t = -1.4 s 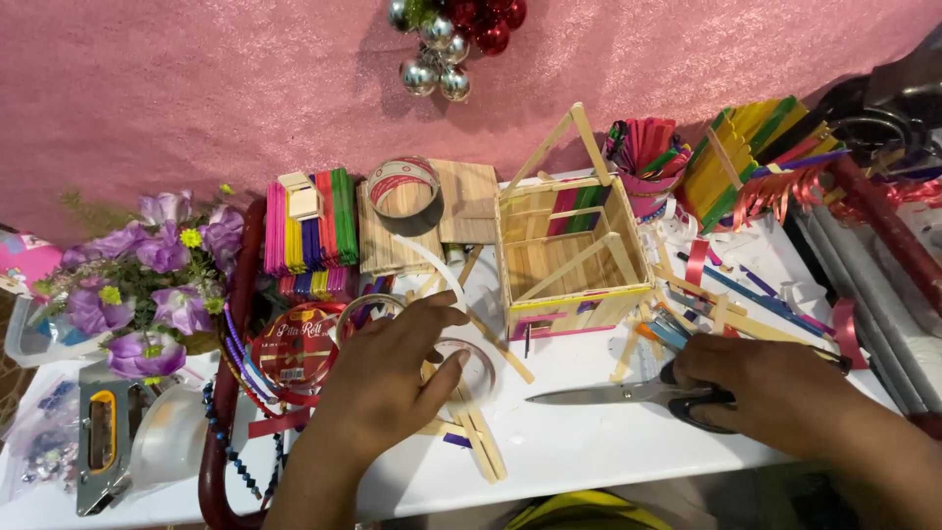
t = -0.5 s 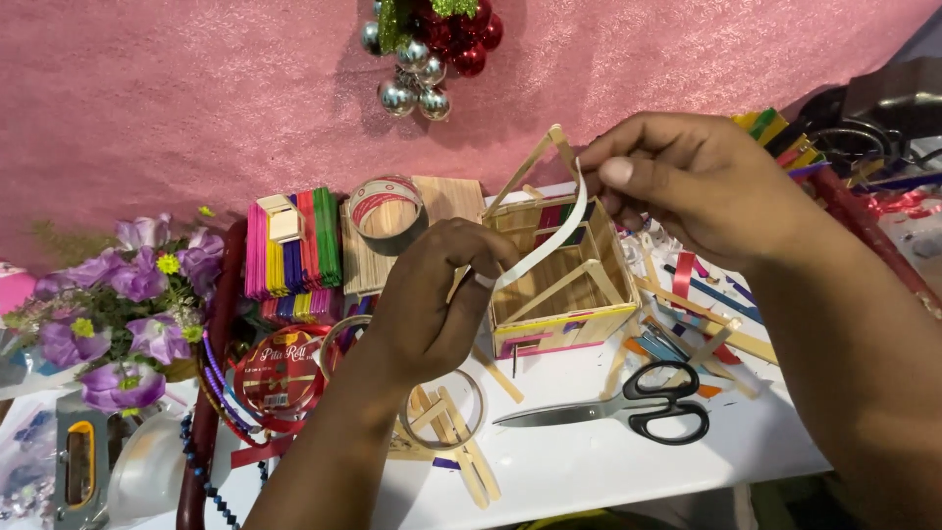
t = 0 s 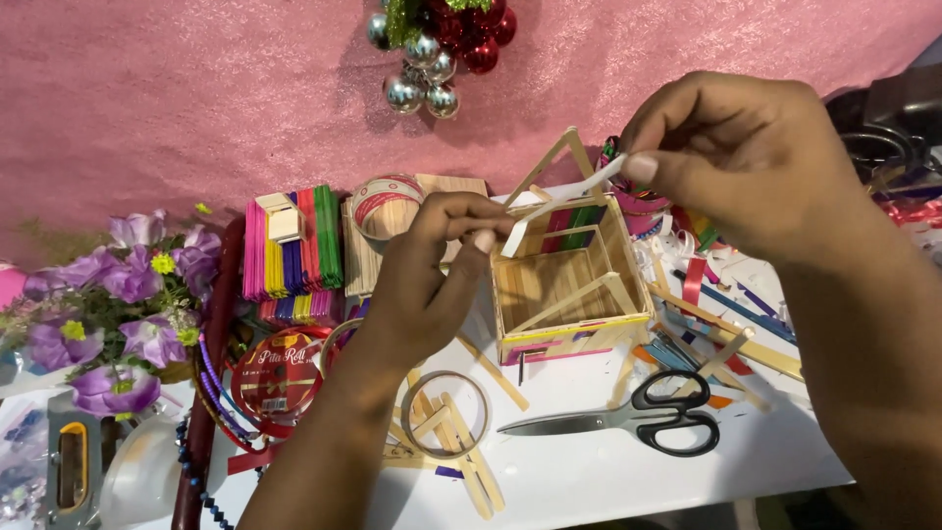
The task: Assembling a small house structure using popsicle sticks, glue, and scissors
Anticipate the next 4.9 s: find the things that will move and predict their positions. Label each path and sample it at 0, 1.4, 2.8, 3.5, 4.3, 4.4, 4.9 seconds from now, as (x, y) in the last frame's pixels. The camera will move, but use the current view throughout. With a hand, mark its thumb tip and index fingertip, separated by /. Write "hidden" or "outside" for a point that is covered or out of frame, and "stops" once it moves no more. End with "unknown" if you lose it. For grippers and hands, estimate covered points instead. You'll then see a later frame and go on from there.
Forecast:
white tape strip: (564, 194) (537, 187) (542, 167) stops
left hand: (485, 236)/(500, 213) (502, 222)/(504, 216) (509, 210)/(513, 182) (509, 206)/(512, 188) stops
right hand: (626, 168)/(636, 159) (577, 164)/(583, 158) (579, 143)/(597, 143) (578, 137)/(599, 144) (580, 141)/(595, 145) stops

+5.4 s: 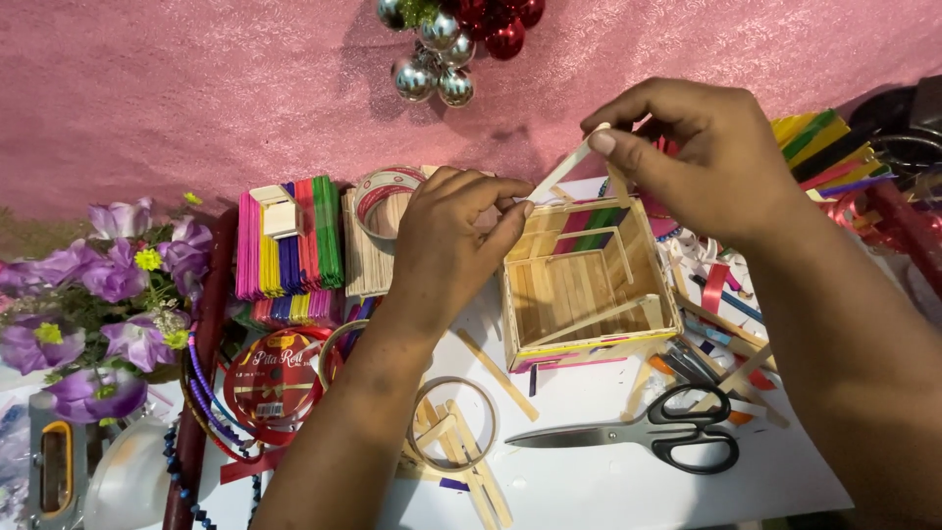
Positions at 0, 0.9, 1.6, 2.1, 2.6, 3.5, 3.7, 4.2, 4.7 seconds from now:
left hand: (528, 207)/(531, 189) (511, 202)/(511, 199) (599, 187)/(569, 165) (591, 174)/(567, 167) (574, 174)/(569, 166) (525, 218)/(523, 198) (524, 220)/(524, 194) (515, 217)/(522, 202) (512, 222)/(530, 192)

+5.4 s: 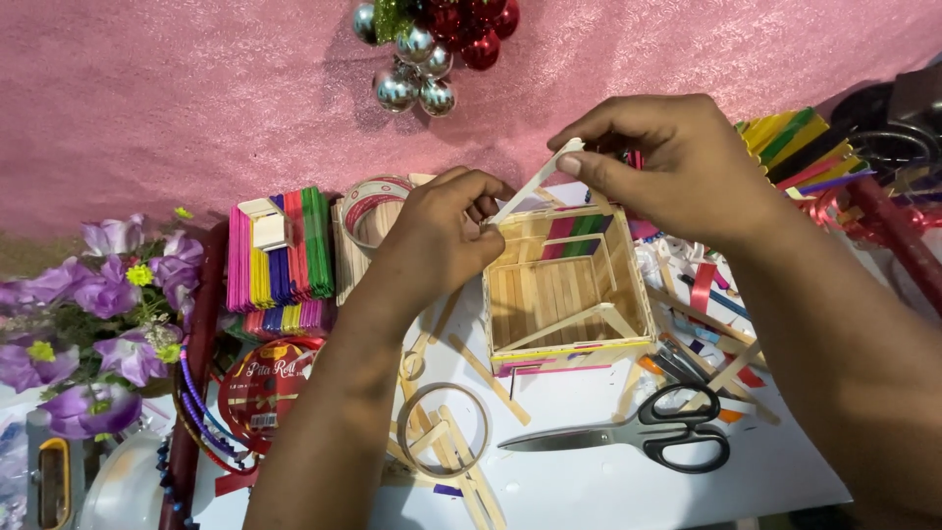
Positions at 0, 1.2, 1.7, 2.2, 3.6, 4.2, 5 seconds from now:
white tape strip: (533, 184) (537, 179) (544, 173) (550, 167) (540, 181) (520, 182) (513, 186)
left hand: (492, 237)/(509, 201) (544, 206)/(533, 183) (545, 186)/(536, 194) (539, 186)/(540, 186) (490, 239)/(508, 196) (479, 244)/(489, 217) (539, 194)/(523, 154)
right hand: (562, 166)/(556, 151) (560, 161)/(555, 161) (558, 161)/(553, 157) (578, 141)/(550, 141) (627, 219)/(634, 223) (721, 356)/(718, 352) (771, 361)/(765, 343)

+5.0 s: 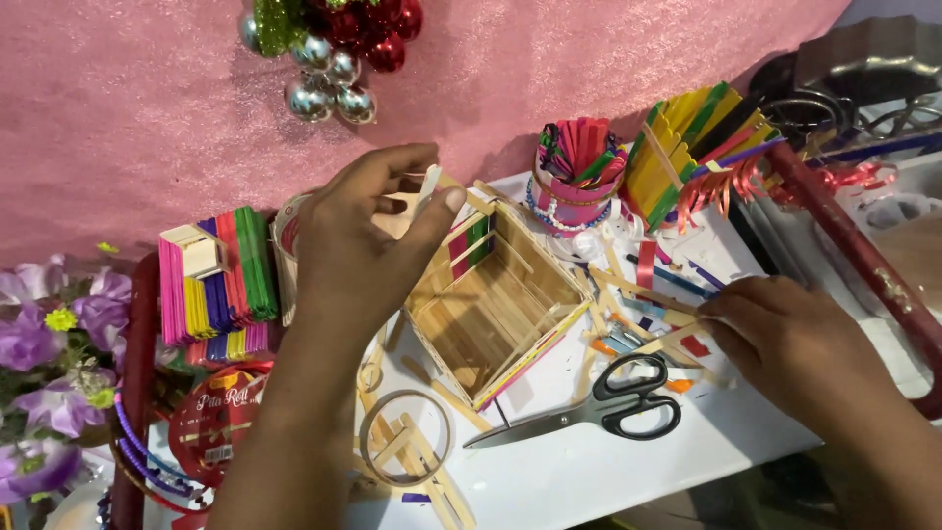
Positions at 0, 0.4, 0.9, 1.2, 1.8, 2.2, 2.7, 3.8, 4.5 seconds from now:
white tape strip: (427, 187) (423, 196) (418, 206) (415, 224) (427, 246) (417, 258) (423, 236) (429, 213) (424, 212)
popsicle stick house: (493, 299) (481, 294) (480, 300) (482, 300) (496, 315) (499, 321) (491, 314) (487, 305) (483, 302)
cream-handled craft knife: (684, 318) (672, 318) (679, 319) (708, 296) (735, 276) (671, 213) (410, 126) (356, 32) (345, 27)
left hand: (454, 193)/(436, 154) (438, 175)/(444, 185) (425, 233)/(430, 223) (416, 311)/(409, 228) (435, 371)/(424, 290) (373, 254)/(400, 228) (417, 218)/(440, 199) (417, 215)/(434, 203) (411, 211)/(430, 204)
right hand: (711, 329)/(704, 312) (703, 341)/(695, 315) (706, 342)/(711, 318) (725, 320)/(724, 297) (737, 284)/(734, 261) (700, 234)/(670, 187) (551, 195)/(528, 214) (462, 213)/(482, 182) (437, 214)/(482, 185)

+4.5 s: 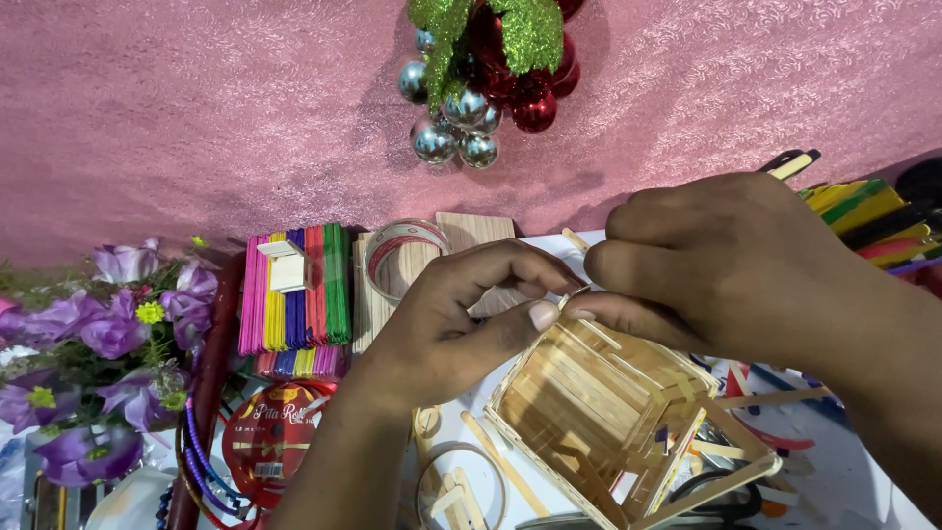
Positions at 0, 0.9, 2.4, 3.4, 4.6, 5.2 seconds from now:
cream-handled craft knife: (692, 230) (699, 221) (706, 221) (716, 213) (729, 213) (728, 218)
right hand: (575, 309)/(627, 282) (580, 308)/(638, 282) (585, 311)/(632, 292) (604, 284)/(630, 275) (605, 278)/(618, 269) (612, 301)/(625, 275)

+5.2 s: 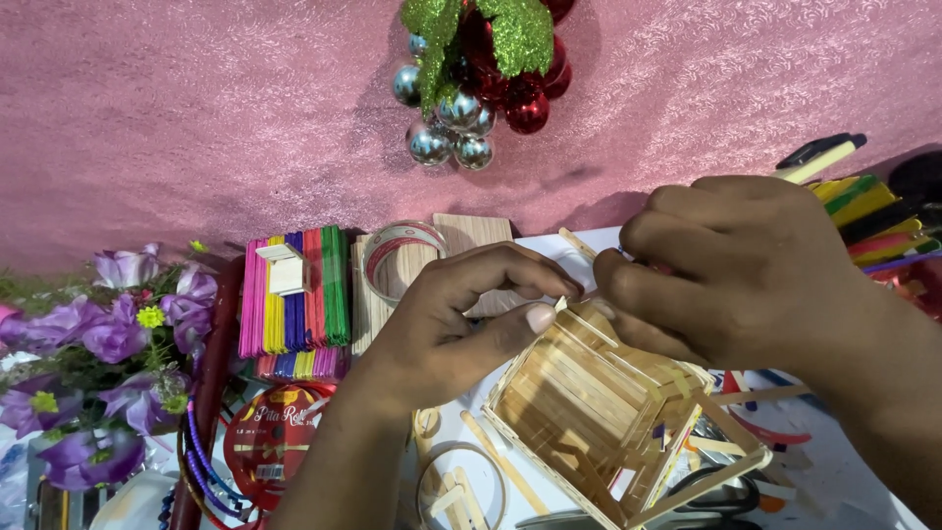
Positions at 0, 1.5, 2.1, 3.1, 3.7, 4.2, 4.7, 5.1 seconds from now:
white tape strip: (559, 306) (553, 305) (548, 314) (554, 312) (537, 329) (557, 310) (593, 287) (611, 296)
popsicle stick house: (601, 408) (600, 407) (600, 407) (605, 411) (607, 411) (609, 410) (616, 397) (631, 407)
cream-handled craft knife: (717, 216) (700, 230) hidden (640, 295) (658, 287) (772, 280) (757, 289) (702, 294)
left hand: (551, 315)/(568, 295) (546, 307)/(563, 287) (538, 303)/(562, 279) (523, 298)/(525, 297) (508, 415)/(478, 379) (501, 358)/(485, 361) (533, 335)/(520, 335) (633, 339)/(595, 244)
right hand: (604, 300)/(618, 274) (608, 301)/(606, 261) (605, 310)/(597, 266) (581, 324)/(559, 293) (623, 333)/(585, 287) (733, 300)/(689, 262) (742, 311)/(683, 256) (722, 309)/(669, 278)

